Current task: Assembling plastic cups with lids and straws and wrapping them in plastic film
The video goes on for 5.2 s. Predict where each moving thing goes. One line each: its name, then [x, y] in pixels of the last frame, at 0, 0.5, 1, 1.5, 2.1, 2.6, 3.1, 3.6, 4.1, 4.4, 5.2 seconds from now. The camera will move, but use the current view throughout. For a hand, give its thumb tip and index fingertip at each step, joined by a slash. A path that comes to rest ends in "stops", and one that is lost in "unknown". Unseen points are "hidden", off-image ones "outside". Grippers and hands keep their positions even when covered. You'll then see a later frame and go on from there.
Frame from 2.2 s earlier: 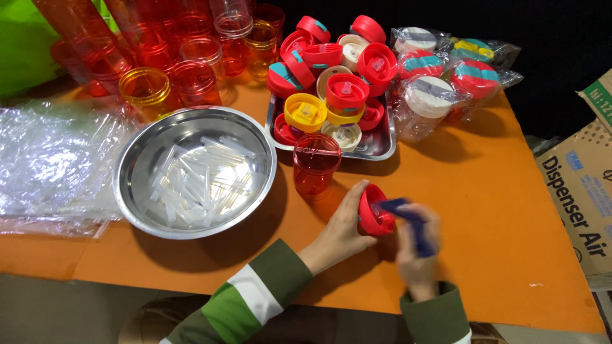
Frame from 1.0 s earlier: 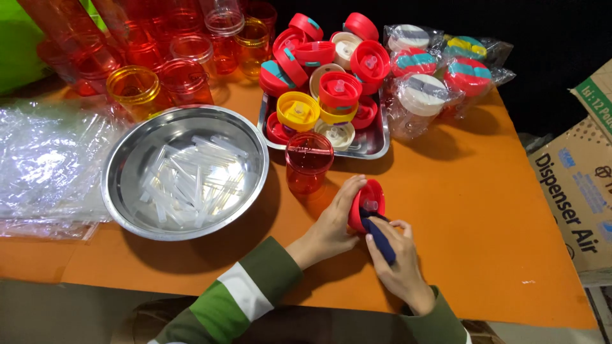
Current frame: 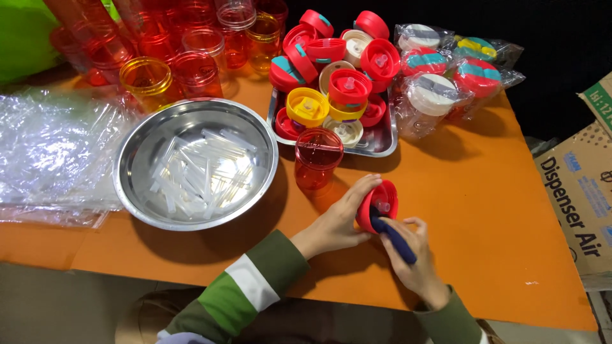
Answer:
dark blue cloth: [395, 239] [396, 231] [451, 225] [367, 252] [371, 234] [391, 235] [382, 234] [373, 235] [377, 233] [372, 241] [382, 238]
left hand: [375, 230]/[378, 181] [375, 230]/[377, 181] [385, 249]/[375, 188] [368, 198]/[386, 188] [365, 191]/[373, 176] [369, 194]/[379, 177] [366, 196]/[378, 193] [372, 203]/[377, 200] [366, 195]/[377, 194] [371, 200]/[379, 198] [354, 183]/[373, 200]
right hand: [383, 237]/[378, 221] [381, 231]/[374, 216] [450, 230]/[453, 251] [365, 255]/[362, 233] [367, 238]/[372, 215] [400, 232]/[382, 217] [384, 230]/[375, 215] [365, 242]/[373, 230] [370, 233]/[374, 217] [361, 241]/[372, 228] [390, 234]/[375, 216]

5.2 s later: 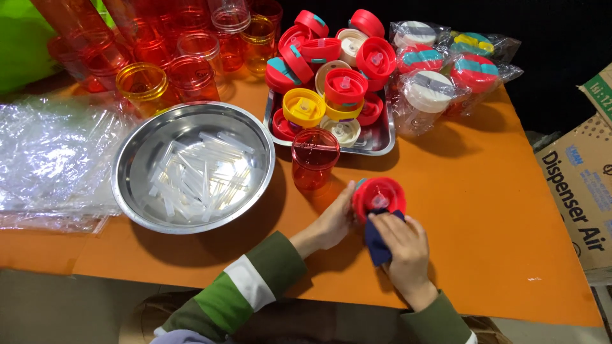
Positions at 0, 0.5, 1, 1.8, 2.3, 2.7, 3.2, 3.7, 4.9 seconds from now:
dark blue cloth: [380, 238] [385, 227] [365, 233] [376, 227] [373, 235] [362, 237] [378, 243] [363, 243] [386, 236]
left hand: [351, 183]/[371, 199] [355, 186]/[368, 187] [346, 176]/[365, 181] [357, 188]/[369, 184] [357, 184]/[366, 184] [354, 180]/[368, 192] [372, 201]/[381, 206] [357, 186]/[370, 189] [356, 180]/[364, 192]
right hand: [387, 233]/[372, 216] [393, 229]/[376, 206] [376, 231]/[358, 211] [372, 227]/[372, 208] [381, 232]/[370, 213] [368, 234]/[357, 213] [379, 236]/[373, 219] [367, 248]/[359, 222] [388, 229]/[374, 215]

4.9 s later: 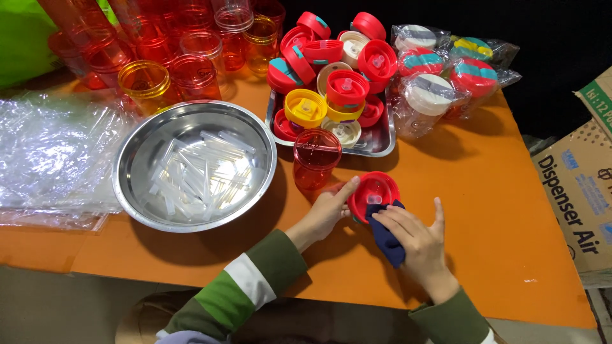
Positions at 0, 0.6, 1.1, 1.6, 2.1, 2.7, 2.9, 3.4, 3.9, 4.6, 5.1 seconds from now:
red lid with teal flap: [374, 197] [375, 196] [377, 198] [383, 197] [357, 190] stops
dark blue cloth: [386, 234] [383, 233] [387, 235] [450, 178] [414, 170] [417, 167] [418, 168] [418, 169] [438, 170] [374, 210] [390, 204]
left hand: [357, 179]/[364, 191] [362, 187]/[367, 196] [365, 189]/[371, 196] [382, 226]/[382, 184] [360, 215]/[362, 180] [298, 177]/[299, 174] [242, 157]/[242, 155] [248, 156]/[246, 149] [323, 179]/[319, 166] [358, 207]/[358, 211] [372, 205]/[374, 203]
right hand: [388, 228]/[375, 214] [384, 229]/[376, 209] [391, 236]/[378, 213] [447, 166]/[452, 161] [419, 163]/[415, 161] [422, 160]/[419, 159] [423, 160]/[420, 160] [422, 161]/[420, 160] [436, 166]/[442, 166] [362, 214]/[361, 189] [379, 204]/[381, 203]

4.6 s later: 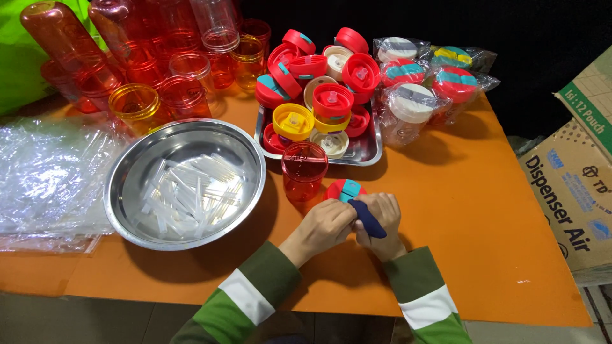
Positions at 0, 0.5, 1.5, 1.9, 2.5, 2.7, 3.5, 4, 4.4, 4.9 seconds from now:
dark blue cloth: [367, 218] [382, 212] [375, 191] [373, 193] [381, 210] [367, 221] [381, 211] [410, 196] [369, 216] [389, 209]
translucent plastic straw: hidden hidden [370, 190] [372, 191] [368, 200] [369, 201] [371, 209] [366, 199] [371, 207] [378, 215]
left hand: [351, 216]/[351, 220] [363, 214]/[365, 212] [358, 208]/[356, 203] [356, 209]/[352, 208] [359, 213]/[360, 195] [365, 214]/[365, 201] [367, 212]/[364, 206] [354, 211]/[352, 202] [360, 215]/[365, 207] [372, 222]/[376, 216]
right hand: [355, 223]/[353, 198] [371, 212]/[373, 211] [389, 175]/[378, 181] [401, 183]/[384, 185] [391, 190]/[371, 214] [370, 203]/[366, 229] [384, 197]/[381, 211] [431, 178]/[415, 199] [369, 213]/[360, 197] [391, 198]/[386, 210]

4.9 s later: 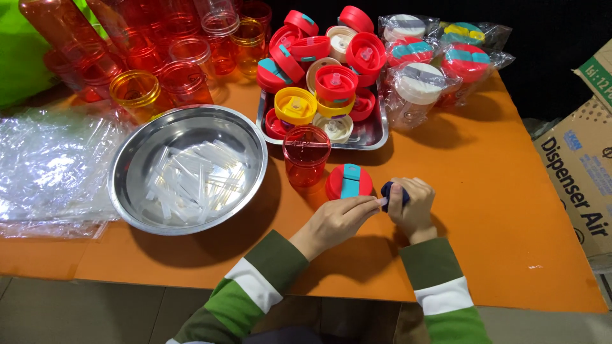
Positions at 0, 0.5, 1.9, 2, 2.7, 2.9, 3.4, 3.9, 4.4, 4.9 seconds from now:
red lid with teal flap: [349, 184] [349, 184] [367, 206] [368, 207] [365, 204] [364, 205] stops
dark blue cloth: [394, 195] [435, 170] [396, 167] stops
translucent plastic straw: [382, 202] [370, 182] [418, 174] [418, 176] [381, 195] [379, 196] [371, 203] [378, 196] [373, 196] [365, 192]
left hand: [375, 208]/[380, 202] [362, 196]/[362, 189] [366, 206]/[367, 181] [364, 201]/[368, 184] [364, 212]/[360, 196] stops
right hand: [396, 184]/[391, 196] [452, 164]/[458, 162] [442, 173]/[432, 165] [439, 174]/[440, 165] [391, 185]/[392, 186] [389, 187]/[388, 187] [362, 201]/[371, 192] [374, 193]/[383, 188] [369, 193]/[377, 185] [360, 193]/[367, 185]

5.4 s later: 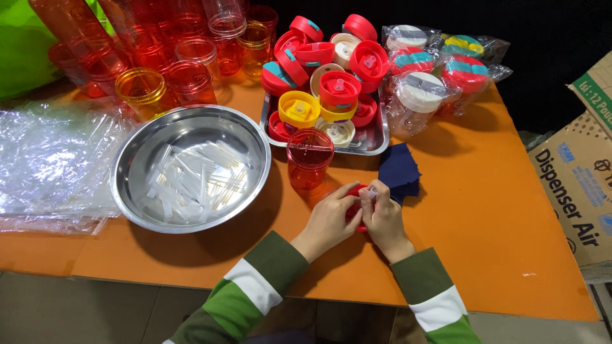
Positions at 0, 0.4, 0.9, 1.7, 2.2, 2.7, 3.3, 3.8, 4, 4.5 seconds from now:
red lid with teal flap: [360, 207] [360, 207] [360, 206] [375, 193] [366, 137] [338, 153] [331, 150] [326, 146] [336, 153] [331, 154]
translucent plastic straw: [368, 194] [370, 194] [371, 197] [356, 205] [329, 143] hidden hidden hidden hidden hidden
translucent red cup: [310, 159] [310, 159] [310, 159] [310, 159] [312, 157] [332, 179] [325, 174] [321, 170] [327, 174] [323, 175]
left hand: [362, 211]/[360, 201] [361, 213]/[361, 202] [361, 211]/[360, 201] [365, 203]/[361, 182] [332, 169]/[282, 133] [344, 191]/[318, 150] [346, 183]/[313, 144] [343, 177]/[307, 143] [351, 184]/[316, 145] [349, 184]/[314, 144]
right hand: [358, 193]/[368, 188] [359, 193]/[369, 191] [361, 201]/[372, 192] [409, 183]/[372, 177] [370, 151]/[396, 123] [334, 172]/[359, 134] [359, 163]/[354, 132] [363, 165]/[367, 147] [390, 151]/[372, 128] [397, 154]/[374, 143]

